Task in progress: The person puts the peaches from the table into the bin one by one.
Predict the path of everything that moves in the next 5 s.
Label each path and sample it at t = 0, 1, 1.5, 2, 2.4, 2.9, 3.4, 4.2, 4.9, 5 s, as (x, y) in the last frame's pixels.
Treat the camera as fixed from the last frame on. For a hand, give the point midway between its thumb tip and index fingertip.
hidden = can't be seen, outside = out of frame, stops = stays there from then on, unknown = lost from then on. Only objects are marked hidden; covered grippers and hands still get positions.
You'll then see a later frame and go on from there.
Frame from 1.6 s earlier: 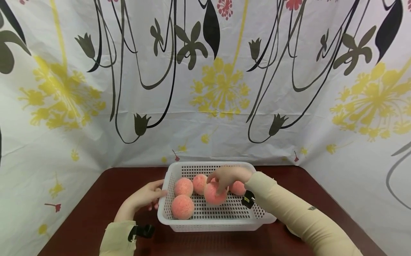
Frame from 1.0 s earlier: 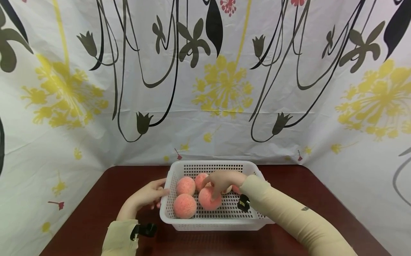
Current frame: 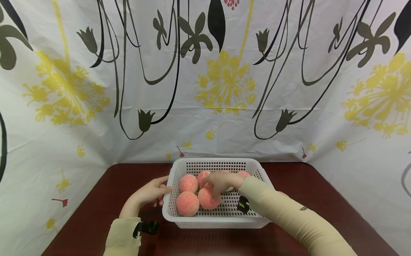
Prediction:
right hand: (211, 193) (211, 193) (234, 168) (273, 170) (281, 184) (279, 195) (280, 201) (280, 201) (282, 196) (282, 195)

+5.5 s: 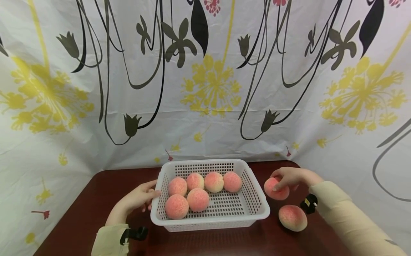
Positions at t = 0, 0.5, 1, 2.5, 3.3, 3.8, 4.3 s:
pink and yellow peach: (277, 188) (281, 183) (276, 173) (237, 179) (227, 190) (223, 193) (220, 195)
right hand: (275, 185) (279, 178) (274, 169) (237, 174) (227, 190) (225, 193) (224, 195)

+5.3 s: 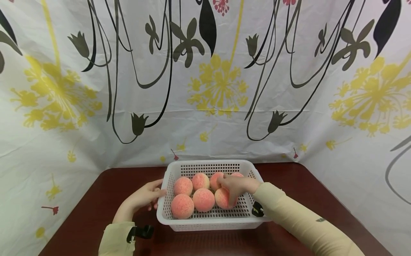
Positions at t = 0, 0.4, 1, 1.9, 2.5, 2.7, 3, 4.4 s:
right hand: (229, 199) (229, 199) (229, 199) (263, 178) (293, 203) (296, 209) (297, 213) (302, 220)

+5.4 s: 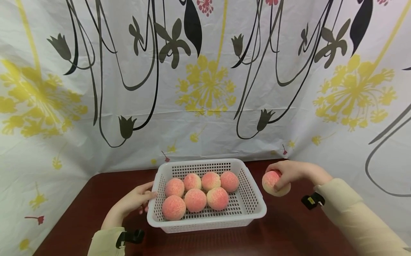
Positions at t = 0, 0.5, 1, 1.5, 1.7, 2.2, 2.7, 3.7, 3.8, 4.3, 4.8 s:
pale yellow peach with pink blush: (276, 183) (258, 178) (244, 183) (240, 189) (240, 192) (240, 198) (240, 202) (238, 207) (238, 207) (237, 207) hidden
right hand: (275, 184) (258, 179) (244, 183) (239, 190) (239, 192) (240, 198) (242, 202) (241, 208) stops

